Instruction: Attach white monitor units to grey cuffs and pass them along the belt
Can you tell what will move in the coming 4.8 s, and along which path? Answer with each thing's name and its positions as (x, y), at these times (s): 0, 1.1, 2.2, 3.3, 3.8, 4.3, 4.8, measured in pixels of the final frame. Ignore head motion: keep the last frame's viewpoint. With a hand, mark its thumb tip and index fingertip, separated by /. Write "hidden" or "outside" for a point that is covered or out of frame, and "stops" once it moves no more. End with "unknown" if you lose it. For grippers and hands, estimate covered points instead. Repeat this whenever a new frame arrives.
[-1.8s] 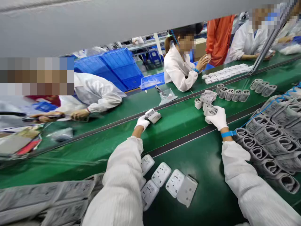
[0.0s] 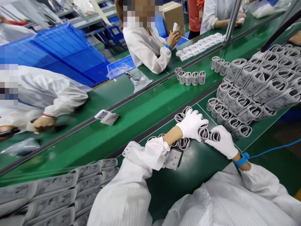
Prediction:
bunch of rolled grey cuffs: (195, 124) (185, 124) (181, 125) (180, 123) (166, 123) (170, 123) (175, 123)
rolled grey cuff: (215, 136) (225, 131) stops
left hand: (201, 141)/(206, 124) (188, 133)/(191, 120) (183, 131)/(187, 119) (179, 132)/(179, 108) (166, 133)/(167, 126) (167, 129)/(164, 118) (168, 128)/(168, 115)
right hand: (205, 139)/(211, 134) (190, 129)/(195, 121) (191, 129)/(195, 118) (191, 130)/(192, 114) (170, 127)/(169, 118) (177, 127)/(176, 119) (181, 131)/(182, 111)

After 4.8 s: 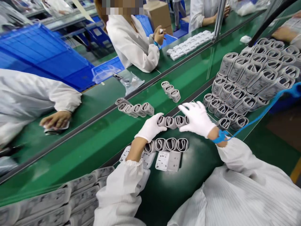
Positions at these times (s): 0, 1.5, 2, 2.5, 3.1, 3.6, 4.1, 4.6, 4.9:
bunch of rolled grey cuffs: (173, 121) (224, 104) stops
row of five grey cuffs: (135, 109) hidden (114, 129) (163, 106) (265, 73) (237, 88) (290, 38) (267, 50) (267, 50)
row of three grey cuffs: (171, 92) (171, 92) (182, 103) (192, 114) (189, 111) (189, 111) (189, 111) (189, 111) (185, 114)
right hand: (180, 128)/(179, 108) (230, 124)/(254, 102) unknown

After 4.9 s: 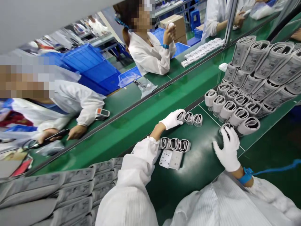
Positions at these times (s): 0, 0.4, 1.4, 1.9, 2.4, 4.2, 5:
row of three grey cuffs: (189, 117) (190, 125) (182, 124) (173, 126) hidden hidden (172, 128)
rolled grey cuff: (226, 130) (212, 129) (190, 121) (186, 112) hidden (217, 113) (201, 118)
left hand: (182, 124)/(186, 113) (182, 131)/(186, 121) (183, 129)/(184, 122) (176, 129)/(177, 113) (213, 116)/(214, 108) (203, 83)/(204, 90) (204, 122)/(205, 115)
right hand: (216, 140)/(221, 128) (209, 132)/(209, 129) (184, 126)/(184, 121) (187, 120)/(185, 108) (189, 124)/(182, 119) (238, 126)/(238, 116) (224, 110)/(220, 108)

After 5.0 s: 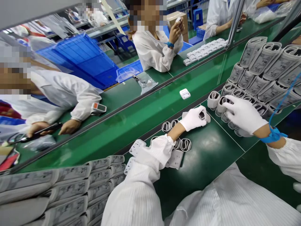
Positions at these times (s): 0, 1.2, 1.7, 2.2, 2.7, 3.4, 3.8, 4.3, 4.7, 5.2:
row of four grey cuffs: (179, 144) (179, 144) (179, 144) (179, 144) (169, 141) (174, 144) (174, 144) hidden hidden hidden
white monitor unit: (185, 94) (174, 106) (159, 170) (152, 184) (152, 180) stops
rolled grey cuff: hidden hidden hidden (192, 141) (208, 140) (212, 122) stops
rolled grey cuff: hidden hidden hidden hidden hidden (184, 145) (184, 145) (188, 146) (195, 137) hidden
rolled grey cuff: hidden hidden hidden hidden hidden (165, 144) (165, 144) (168, 144) (170, 145) (172, 145)
rolled grey cuff: hidden hidden hidden hidden hidden hidden (162, 127) (158, 132) stops
left hand: (207, 121)/(209, 114) (178, 103)/(175, 103) (171, 168)/(158, 159) (166, 171)/(154, 165) (191, 149)/(191, 137) (173, 130)/(173, 122) (168, 129)/(164, 124) (181, 149)/(180, 137) (179, 148)/(179, 135) (174, 144)/(177, 142)
right hand: (228, 110)/(224, 108) (201, 138)/(196, 132) (193, 149)/(187, 137) (189, 143)/(187, 139) (206, 136)/(208, 131) (175, 130)/(170, 122) (171, 126)/(172, 120) (184, 150)/(184, 139) (192, 138)/(194, 128) (190, 143)/(182, 137)

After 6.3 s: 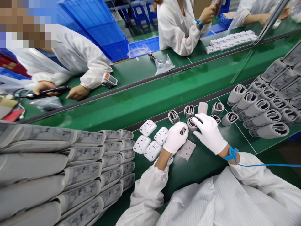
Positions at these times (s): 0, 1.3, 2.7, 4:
white monitor unit: (175, 143) (175, 143) (179, 143) (188, 147)
rolled grey cuff: (182, 132) (186, 156) (210, 136) (207, 135)
left hand: (184, 129)/(188, 130) (174, 121)/(182, 115) (190, 145)/(185, 137) (194, 145)/(201, 140)
right hand: (197, 130)/(193, 120) (185, 166)/(176, 148) (214, 135)/(205, 126) (201, 143)/(206, 124)

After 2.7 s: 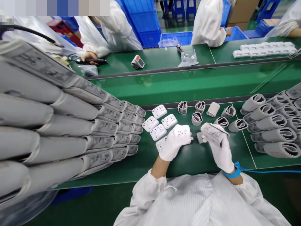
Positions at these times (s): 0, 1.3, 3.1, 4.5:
white monitor unit: (182, 133) (188, 137) hidden (192, 141)
rolled grey cuff: (213, 134) (210, 132) (201, 141) (193, 156)
left hand: (192, 137)/(189, 129) (196, 135)/(204, 135) unknown
right hand: (218, 134)/(212, 124) (203, 138)/(213, 121) (199, 143)/(197, 128) (195, 152)/(192, 136)

